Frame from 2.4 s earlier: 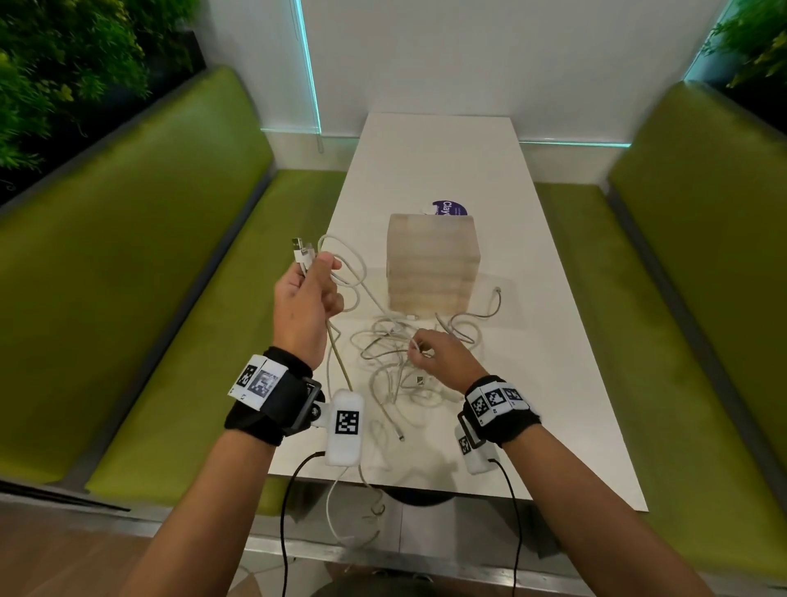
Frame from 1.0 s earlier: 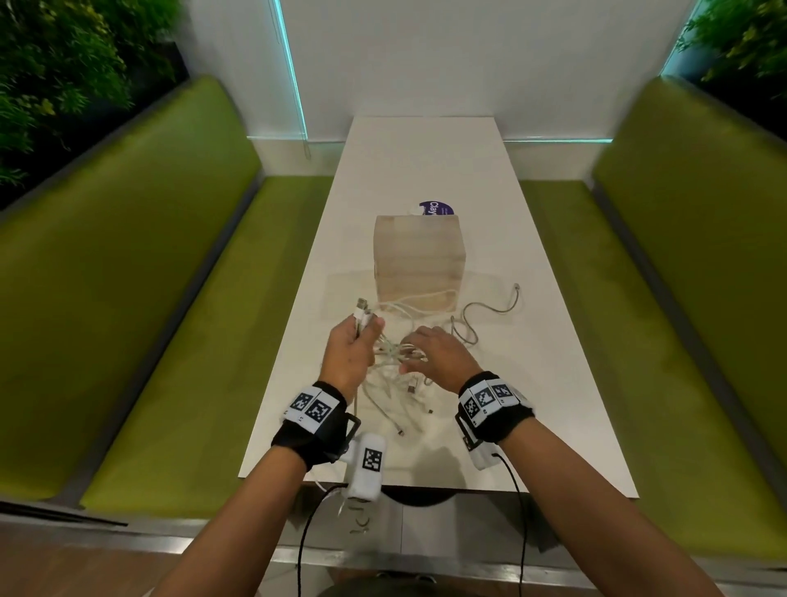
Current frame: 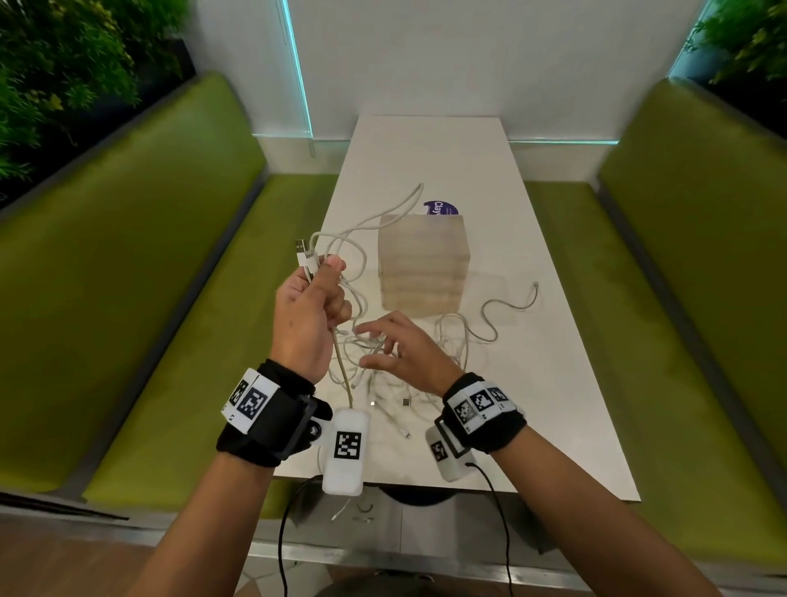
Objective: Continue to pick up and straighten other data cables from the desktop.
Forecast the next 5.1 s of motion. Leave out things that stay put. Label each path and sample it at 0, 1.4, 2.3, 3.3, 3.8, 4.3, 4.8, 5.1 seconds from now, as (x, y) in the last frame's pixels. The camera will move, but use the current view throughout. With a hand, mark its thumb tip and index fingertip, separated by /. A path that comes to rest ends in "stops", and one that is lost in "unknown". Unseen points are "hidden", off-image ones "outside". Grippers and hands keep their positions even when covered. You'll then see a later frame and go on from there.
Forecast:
bunch of white data cables: (311, 265) (324, 299) (379, 358) (346, 299) (360, 346) (364, 346) (327, 280) (362, 306)
grey braided data cable: (489, 326) (489, 326) (489, 326) (489, 326) (489, 326) (489, 326) (480, 321) (476, 314)
left hand: (333, 262)/(339, 273) (346, 303)/(345, 318) (394, 366)/(367, 395) (365, 303)/(362, 332) (340, 238)/(361, 262) (346, 269)/(362, 272) (330, 279)/(347, 285) (375, 309)/(379, 324)
right hand: (361, 361)/(357, 332) (411, 283)/(402, 240) (399, 367)/(386, 375) (431, 372)/(412, 353) (370, 410)/(366, 447) (386, 396)/(383, 421) (473, 314)/(480, 338) (480, 314)/(471, 312)

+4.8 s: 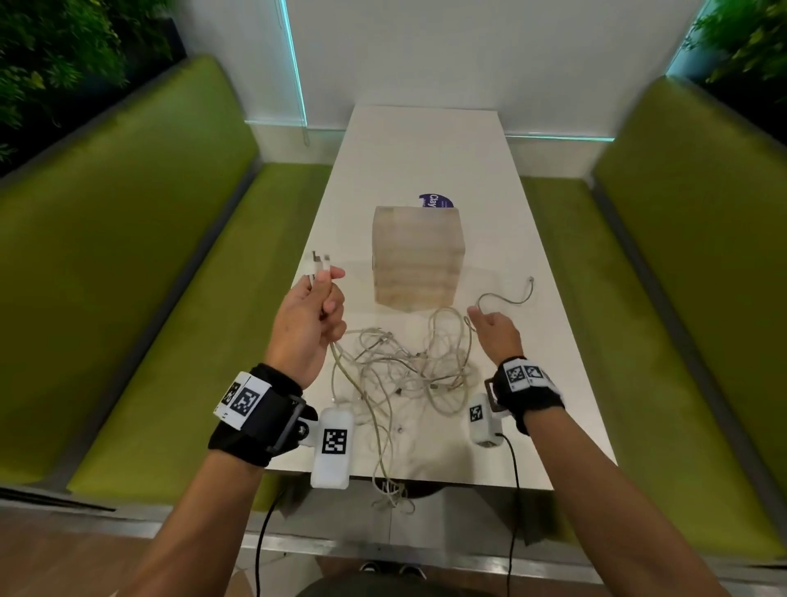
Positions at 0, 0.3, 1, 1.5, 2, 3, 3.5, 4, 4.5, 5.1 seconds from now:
bunch of white data cables: (320, 271) (356, 298) (364, 317) (287, 281) (336, 285) (207, 262) (371, 308) (335, 287) (344, 297) (338, 269)
grey braided data cable: (475, 315) (471, 309) (429, 363) (432, 356) (418, 375) (409, 318) (419, 321) (415, 302) (414, 343) (410, 294)
left hand: (323, 270)/(340, 277) (368, 302)/(372, 317) (366, 300)/(375, 307) (298, 271)/(305, 277) (354, 279)/(358, 286) (219, 255)/(236, 260) (398, 305)/(394, 315) (357, 283)/(355, 293) (368, 296)/(359, 313) (357, 270)/(357, 281)
right hand: (467, 309)/(474, 333) (474, 309)/(465, 306) (449, 373)/(430, 372) (478, 381)/(463, 386) (375, 326)/(358, 299) (451, 331)/(448, 347) (436, 283)/(416, 302) (433, 315)/(436, 320) (441, 297)/(434, 307) (447, 315)/(444, 323)

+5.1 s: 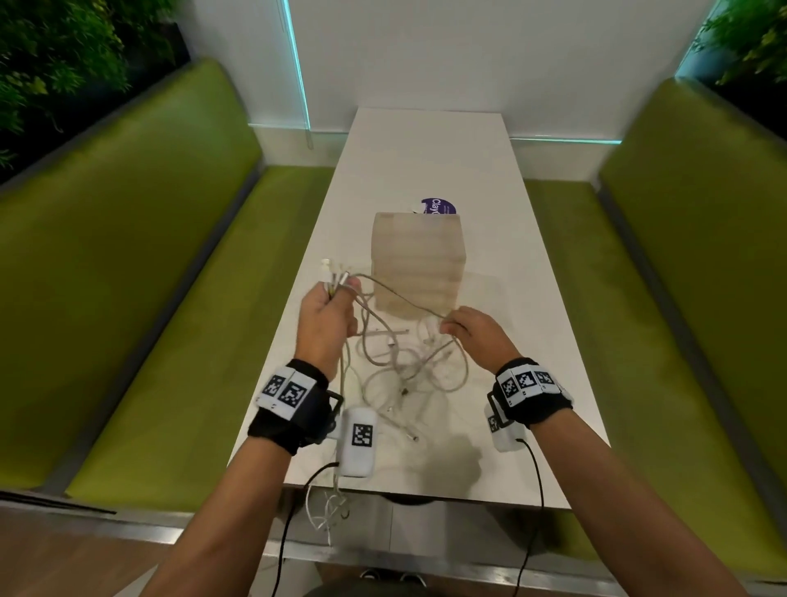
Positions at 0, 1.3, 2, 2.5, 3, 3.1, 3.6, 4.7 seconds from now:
bunch of white data cables: (333, 281) (334, 285) (386, 339) (387, 353) (332, 320) (331, 321) (339, 319) (370, 325)
grey braided data cable: (406, 308) (388, 321) (408, 386) (413, 428) (355, 469) (358, 471) (361, 465) (398, 443)
slim white data cable: hidden hidden hidden hidden (407, 444) (407, 444) (397, 439) (399, 375)
left hand: (352, 282)/(352, 293) (354, 276)/(352, 297) (408, 348)/(405, 371) (392, 387)/(398, 352) (344, 323)/(345, 341) (344, 320)/(345, 339) (343, 322)/(362, 333) (378, 327)/(394, 339)
right hand: (446, 326)/(444, 333) (432, 328)/(433, 332) (406, 353)/(394, 356) (404, 413)/(399, 415) (419, 543)/(394, 524) (421, 543)/(401, 527) (407, 439)/(399, 427) (404, 373)/(402, 397)

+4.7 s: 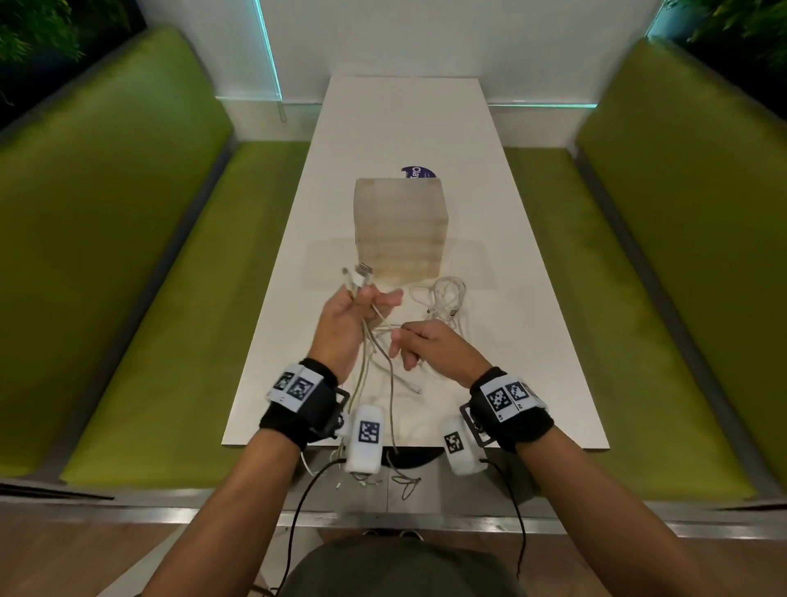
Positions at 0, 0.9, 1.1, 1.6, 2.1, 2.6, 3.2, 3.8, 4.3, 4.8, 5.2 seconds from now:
bunch of white data cables: (358, 283) (353, 288) (319, 275) (308, 259) (345, 274) (328, 281) (375, 297) (354, 284) (294, 265) (341, 280) (362, 290)
thick white data cable: (443, 305) (443, 305) (443, 305) (443, 305) (443, 305) (414, 337) (416, 332) (412, 323) (390, 316) (392, 326) (392, 325)
slim white data cable: (389, 330) (388, 332) (390, 341) (397, 422) (374, 380) (360, 419) hidden hidden hidden hidden hidden
left hand: (366, 285)/(382, 295) (368, 283)/(375, 301) (332, 271)/(342, 289) (318, 255)/(332, 277) (357, 272)/(365, 294) (323, 274)/(335, 300) (383, 298)/(397, 295) (363, 285)/(374, 296) (306, 266)/(317, 275) (356, 276)/(358, 289) (377, 291)/(374, 302)
right hand: (394, 330)/(393, 352) (400, 336)/(396, 353) (419, 356)/(414, 368) (399, 463)/(392, 459) (372, 375)/(358, 361) (417, 388)/(416, 383) (401, 309)/(399, 305) (382, 336)/(375, 330) (415, 301)/(410, 319) (402, 299)/(406, 317) (389, 295)/(388, 309)

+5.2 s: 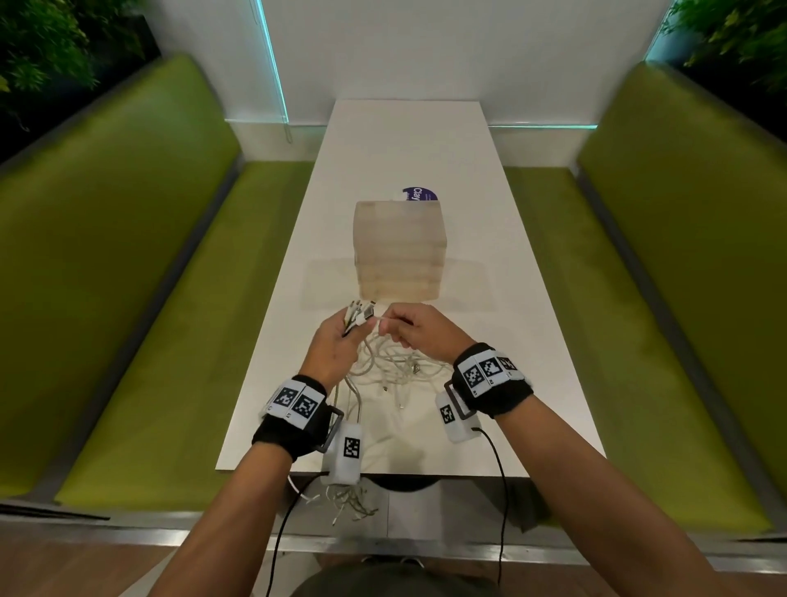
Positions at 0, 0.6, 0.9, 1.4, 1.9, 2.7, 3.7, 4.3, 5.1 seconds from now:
bunch of white data cables: (358, 315) (325, 303) (347, 304) (244, 278) (359, 309) (291, 296) (305, 289) (361, 340) (328, 307)
thick white data cable: (387, 351) (361, 304) (378, 337) (339, 300) (382, 335) (346, 327) (322, 323) (373, 377) (371, 421)
thin white data cable: hidden hidden hidden (413, 342) (416, 343) (420, 344) (396, 377) (411, 385) (411, 385)
left hand: (373, 316)/(369, 328) (339, 301)/(339, 314) (359, 304)/(360, 315) (265, 275)/(270, 282) (367, 311)/(372, 311) (304, 299)/(309, 306) (314, 291)/(316, 300) (375, 350)/(373, 356) (338, 315)/(346, 320)
right hand: (386, 320)/(385, 333) (386, 326)/(381, 338) (375, 327)/(371, 337) (420, 332)/(410, 341) (394, 318)/(379, 328) (417, 321)/(404, 325) (405, 324)/(399, 315) (382, 370)/(377, 326) (411, 466)/(397, 461)

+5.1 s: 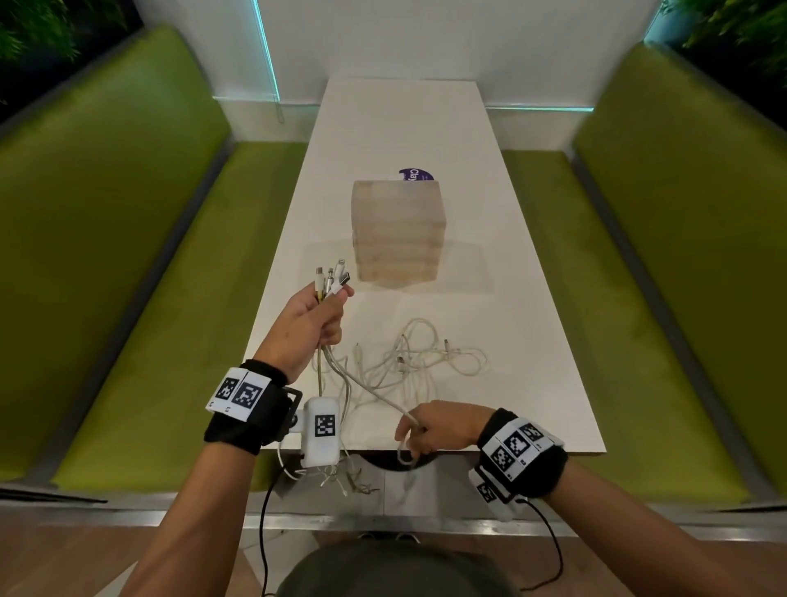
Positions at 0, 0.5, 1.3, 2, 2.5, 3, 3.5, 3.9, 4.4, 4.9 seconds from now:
bunch of white data cables: (330, 284) (321, 285) (357, 293) (283, 268) (252, 237) (234, 216) (377, 290) (357, 282) (316, 271) (326, 290)
thick white data cable: (375, 396) (378, 400) (406, 400) hidden hidden hidden hidden hidden hidden hidden
thin white data cable: (418, 356) (416, 359) (394, 347) (393, 344) (387, 334) (386, 338) (394, 342) (381, 329) (389, 320) (397, 335)
left hand: (340, 293)/(348, 297) (335, 290)/(326, 307) (367, 293)/(381, 291) (298, 264)/(305, 265) (272, 235)/(281, 235) (261, 214)/(269, 215) (396, 285)/(393, 303) (378, 288)/(368, 301) (340, 273)/(320, 287) (345, 283)/(329, 283)
right hand: (412, 442)/(398, 438) (462, 373)/(463, 363) (391, 323)/(381, 317) (413, 303)/(409, 321) (399, 299)/(394, 313) (401, 318)/(401, 327) (386, 292)/(387, 302) (382, 297)/(385, 297) (407, 299)/(405, 303) (410, 329)/(409, 331)

